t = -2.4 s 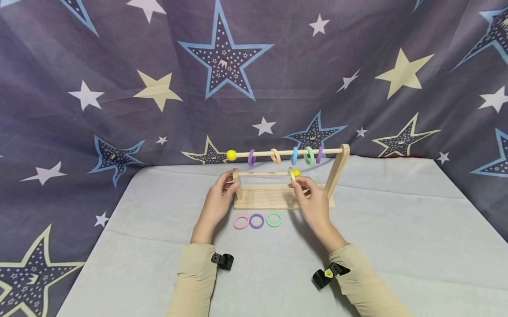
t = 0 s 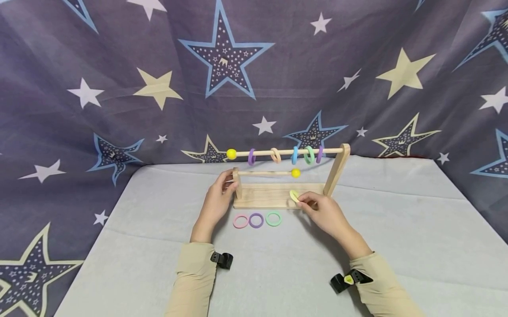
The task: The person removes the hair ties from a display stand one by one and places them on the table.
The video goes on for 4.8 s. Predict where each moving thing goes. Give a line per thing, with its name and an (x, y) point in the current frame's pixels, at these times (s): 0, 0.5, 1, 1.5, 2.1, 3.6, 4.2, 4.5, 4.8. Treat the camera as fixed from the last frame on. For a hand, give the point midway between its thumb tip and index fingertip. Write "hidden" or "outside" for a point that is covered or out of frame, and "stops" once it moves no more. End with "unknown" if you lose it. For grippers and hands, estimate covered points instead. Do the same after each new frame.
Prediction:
yellow hair tie: (294, 196) (291, 208) (290, 215) stops
right hand: (293, 202) (289, 214) (288, 219) (288, 219) (297, 198) (341, 172) (335, 168) stops

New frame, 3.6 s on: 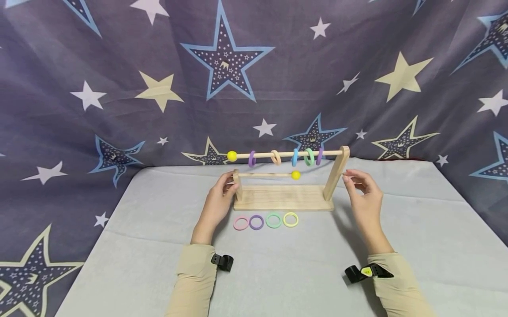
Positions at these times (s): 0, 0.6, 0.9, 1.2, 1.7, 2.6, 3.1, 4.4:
purple hair tie: (252, 159) (252, 159) (252, 159) (252, 159) (252, 159) (252, 159) (251, 159) (241, 157)
left hand: (232, 177) (232, 177) (232, 177) (232, 178) (229, 170) (239, 168) (246, 166) (238, 164)
right hand: (340, 173) (335, 170) (332, 170) stops

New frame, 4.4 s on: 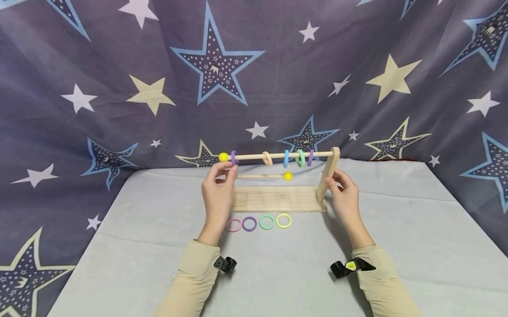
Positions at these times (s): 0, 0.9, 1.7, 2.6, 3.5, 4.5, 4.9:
purple hair tie: (233, 158) (220, 158) (219, 167) (253, 191) (283, 208) (305, 214) (306, 218)
left hand: (229, 165) (218, 165) (217, 174) (244, 200) (274, 215) (295, 212) (296, 218)

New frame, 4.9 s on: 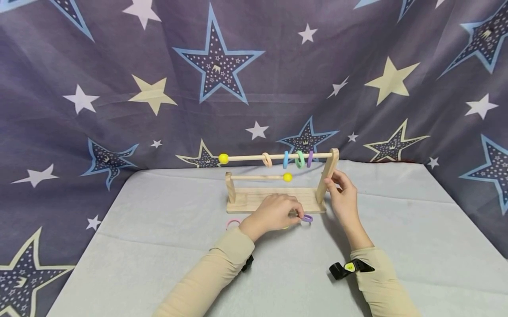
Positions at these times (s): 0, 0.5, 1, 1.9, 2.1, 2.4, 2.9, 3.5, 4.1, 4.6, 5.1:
peach hair tie: (267, 159) (267, 159) (267, 159) (267, 159) (267, 159) (267, 159) (268, 159) (267, 159) (265, 159) (260, 158) (254, 158)
left hand: (296, 218) (293, 223) (295, 217) (285, 193) (279, 187) (271, 177) (264, 166) (265, 165) (263, 165) (257, 164) (249, 165)

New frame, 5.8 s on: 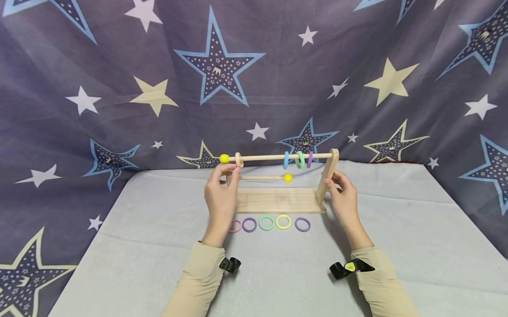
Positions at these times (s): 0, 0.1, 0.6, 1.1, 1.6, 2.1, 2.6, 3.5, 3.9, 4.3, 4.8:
peach hair tie: (239, 159) (236, 160) (229, 160) (221, 159) (221, 164) (229, 173) (246, 192) (274, 219) (284, 225) (296, 231) (300, 234)
left hand: (233, 167) (230, 167) (223, 166) (217, 167) (219, 171) (224, 180) (239, 197) (265, 221) (274, 226) (285, 233) (290, 235)

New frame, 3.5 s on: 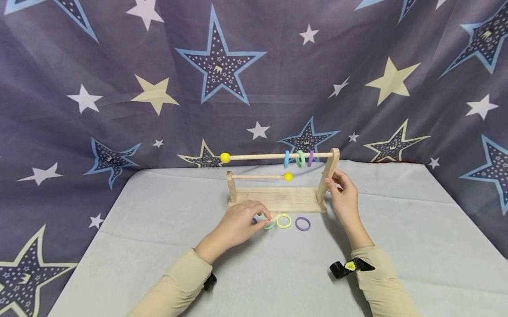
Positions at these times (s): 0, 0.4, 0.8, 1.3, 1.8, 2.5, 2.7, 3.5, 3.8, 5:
peach hair tie: (275, 218) (284, 224) (296, 231) (300, 233) stops
left hand: (265, 220) (275, 225) (286, 232) (290, 234) (291, 234) (289, 217) (289, 211) (282, 180) (280, 169) (274, 164)

